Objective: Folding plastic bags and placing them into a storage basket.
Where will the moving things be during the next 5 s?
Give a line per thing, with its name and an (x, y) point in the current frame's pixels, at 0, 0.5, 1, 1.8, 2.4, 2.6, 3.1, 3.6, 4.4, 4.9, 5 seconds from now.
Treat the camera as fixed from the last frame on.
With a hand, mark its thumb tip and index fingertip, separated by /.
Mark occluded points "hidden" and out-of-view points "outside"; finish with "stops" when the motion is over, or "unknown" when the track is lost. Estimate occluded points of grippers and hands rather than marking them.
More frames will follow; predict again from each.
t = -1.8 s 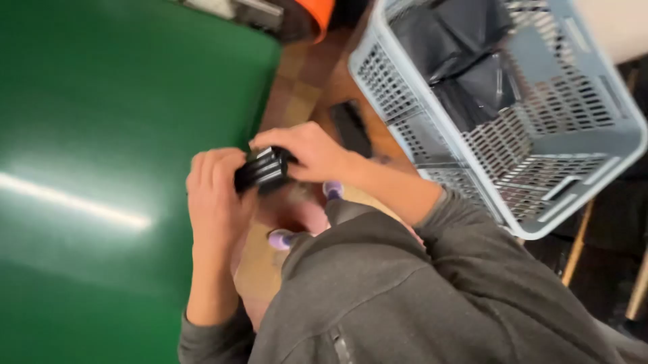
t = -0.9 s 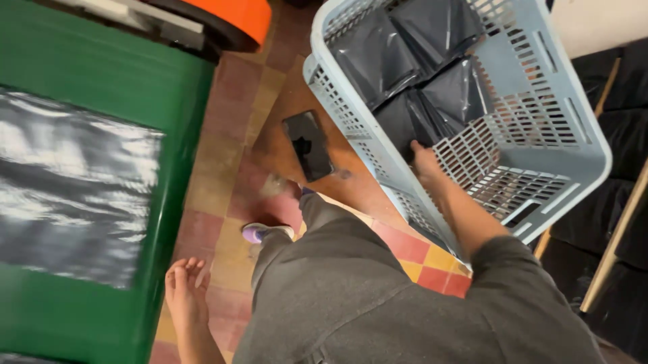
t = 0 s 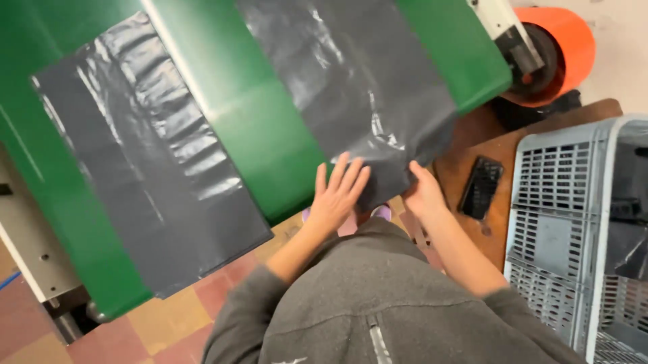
black plastic bag: (354, 86) (341, 79) (319, 31) (318, 25) (332, 40) (342, 41) (363, 50) (364, 38) (245, 68) stops
black plastic bag: (150, 157) (150, 157) (150, 157) (150, 157) (150, 157) (150, 157) (150, 157) (150, 157) (191, 128) (165, 142) (159, 147)
left hand: (347, 190)/(360, 165) (353, 143)/(348, 132) (251, 1)/(245, 4) (250, 11)/(284, 17) (301, 93)/(290, 65) (304, 97)/(301, 96) (331, 32)/(333, 51) (338, 52)/(327, 51) (261, 213)/(229, 190) (180, 239)/(176, 229) (173, 244)/(170, 235)
right hand: (414, 161)/(403, 157) (472, 118)/(470, 106) outside outside (379, 61)/(374, 56) (349, 78)/(344, 63) (380, 82)/(376, 79) (346, 64)/(346, 53) (303, 169)/(279, 130) (249, 184)/(236, 183) (251, 183)/(238, 184)

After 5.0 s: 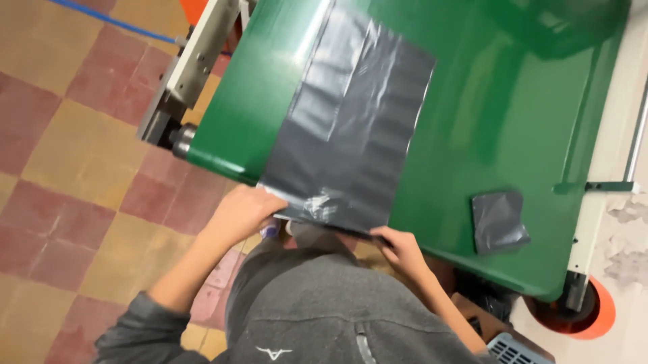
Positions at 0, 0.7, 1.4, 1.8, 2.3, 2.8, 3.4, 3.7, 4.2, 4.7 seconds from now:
black plastic bag: (499, 222) (499, 222) (499, 222) (499, 222) (499, 222) (499, 222) (489, 232) (476, 233) (507, 286) outside
black plastic bag: (349, 126) (342, 90) (336, 95) (344, 96) (350, 110) (354, 111) (500, 231) (484, 233) (516, 286) outside
left hand: (273, 211)/(281, 201) (334, 7)/outside (266, 5)/(306, 38) (295, 95)/(301, 80) (343, 91)/(329, 106) (359, 85)/(347, 74) (508, 209)/(504, 201) (495, 216)/(495, 207) (536, 307)/(557, 310) (488, 340)/(512, 336)
right hand: (379, 236)/(373, 227) (403, 59)/(412, 48) (368, 131)/(370, 121) (367, 142)/(366, 130) (332, 143)/(329, 129) (362, 130)/(358, 134) (506, 247)/(535, 256) (498, 251)/(532, 260) (525, 311)/(575, 310) outside

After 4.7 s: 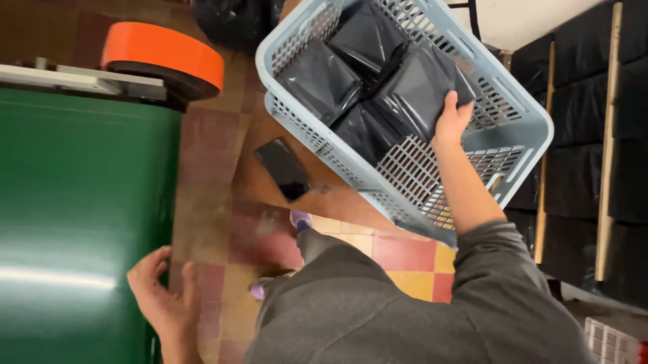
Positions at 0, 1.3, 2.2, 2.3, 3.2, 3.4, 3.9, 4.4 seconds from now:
black plastic bag: (423, 89) (401, 86) stops
black plastic bag: (423, 85) (399, 85) stops
black plastic bag: hidden (11, 289) (84, 239) (87, 237) (77, 252) (74, 256) (77, 250) (113, 206)
left hand: (193, 263)/(166, 252) (157, 316)/(150, 313) outside (1, 289)/(1, 287) (52, 334)/(72, 285) (74, 325)/(58, 328) (133, 300)/(127, 303) (72, 233)/(103, 238)
right hand: (450, 91)/(458, 83) (247, 189)/(226, 160) (8, 194)/outside (11, 191)/outside (91, 225)/(77, 231) (112, 222)/(98, 227) (127, 286)/(98, 291) (143, 205)/(134, 201)

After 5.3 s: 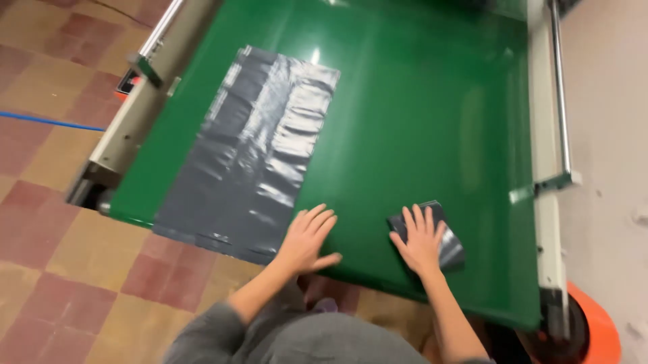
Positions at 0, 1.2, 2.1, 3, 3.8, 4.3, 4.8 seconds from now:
black plastic bag: (430, 235) (409, 266) (409, 266) (409, 266) (409, 266) (416, 293) (415, 309)
black plastic bag: (255, 154) (251, 142) (248, 132) (258, 180) (361, 253) (417, 290) (420, 310)
left hand: (337, 258)/(331, 217) (209, 90)/(210, 80) (196, 70)/(228, 93) (234, 162)/(234, 168) (344, 234)/(345, 229) (422, 279)/(415, 270) (432, 315)/(442, 307)
right hand: (390, 237)/(406, 211) (298, 124)/(303, 120) (281, 125)/(279, 118) (234, 210)/(232, 195) (368, 271)/(388, 271) (433, 312)/(460, 318) (443, 339)/(498, 345)

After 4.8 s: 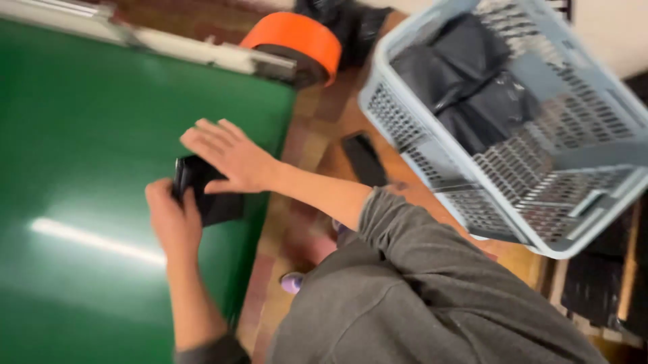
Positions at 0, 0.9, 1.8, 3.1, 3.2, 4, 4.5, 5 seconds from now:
black plastic bag: (210, 192) (419, 63) (440, 49) hidden hidden hidden hidden hidden
black plastic bag: (206, 189) (424, 54) (440, 41) hidden hidden hidden hidden hidden
black plastic bag: hidden hidden (65, 94) (182, 222) (191, 211) (187, 182) (193, 179) (216, 180)
left hand: (191, 191)/(176, 181) (304, 177)/(293, 165) (308, 202)/(299, 193) (197, 255)/(193, 247) (156, 237)/(158, 233) (129, 226)/(130, 229) (177, 195)/(172, 189) (172, 232)/(179, 219)
right hand: (211, 184)/(197, 128) (456, 54)/(458, 50) (396, 58)/(401, 31) (258, 148)/(251, 140) (215, 139)/(211, 129) (158, 128)/(141, 117) (163, 129)/(156, 124) (257, 153)/(249, 152)

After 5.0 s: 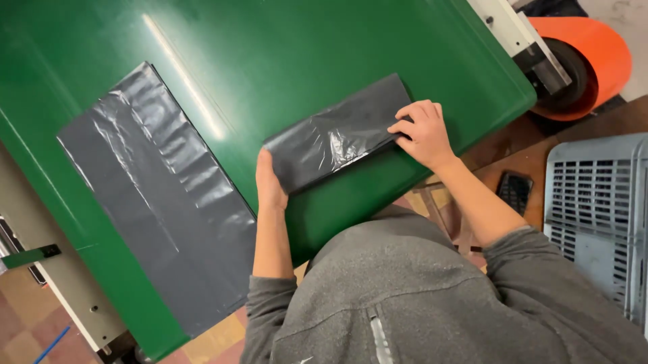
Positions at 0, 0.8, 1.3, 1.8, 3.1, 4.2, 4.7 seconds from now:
black plastic bag: (339, 133) (348, 152) (347, 148) (293, 195) stops
black plastic bag: (160, 197) (160, 197) (160, 197) (191, 230) (197, 196) (193, 222) (209, 226)
left hand: (263, 151)/(271, 141) (340, 147)/(340, 158) (323, 140)/(311, 145) (274, 304)/(228, 286) (80, 205)/(76, 200) (102, 284)/(82, 273) (186, 285)/(190, 278)
right hand: (398, 137)/(395, 132) (365, 187)/(354, 179) (376, 156)/(374, 158) (295, 293)/(263, 275) (152, 163)/(149, 156) (208, 248)/(199, 250) (201, 287)/(185, 287)

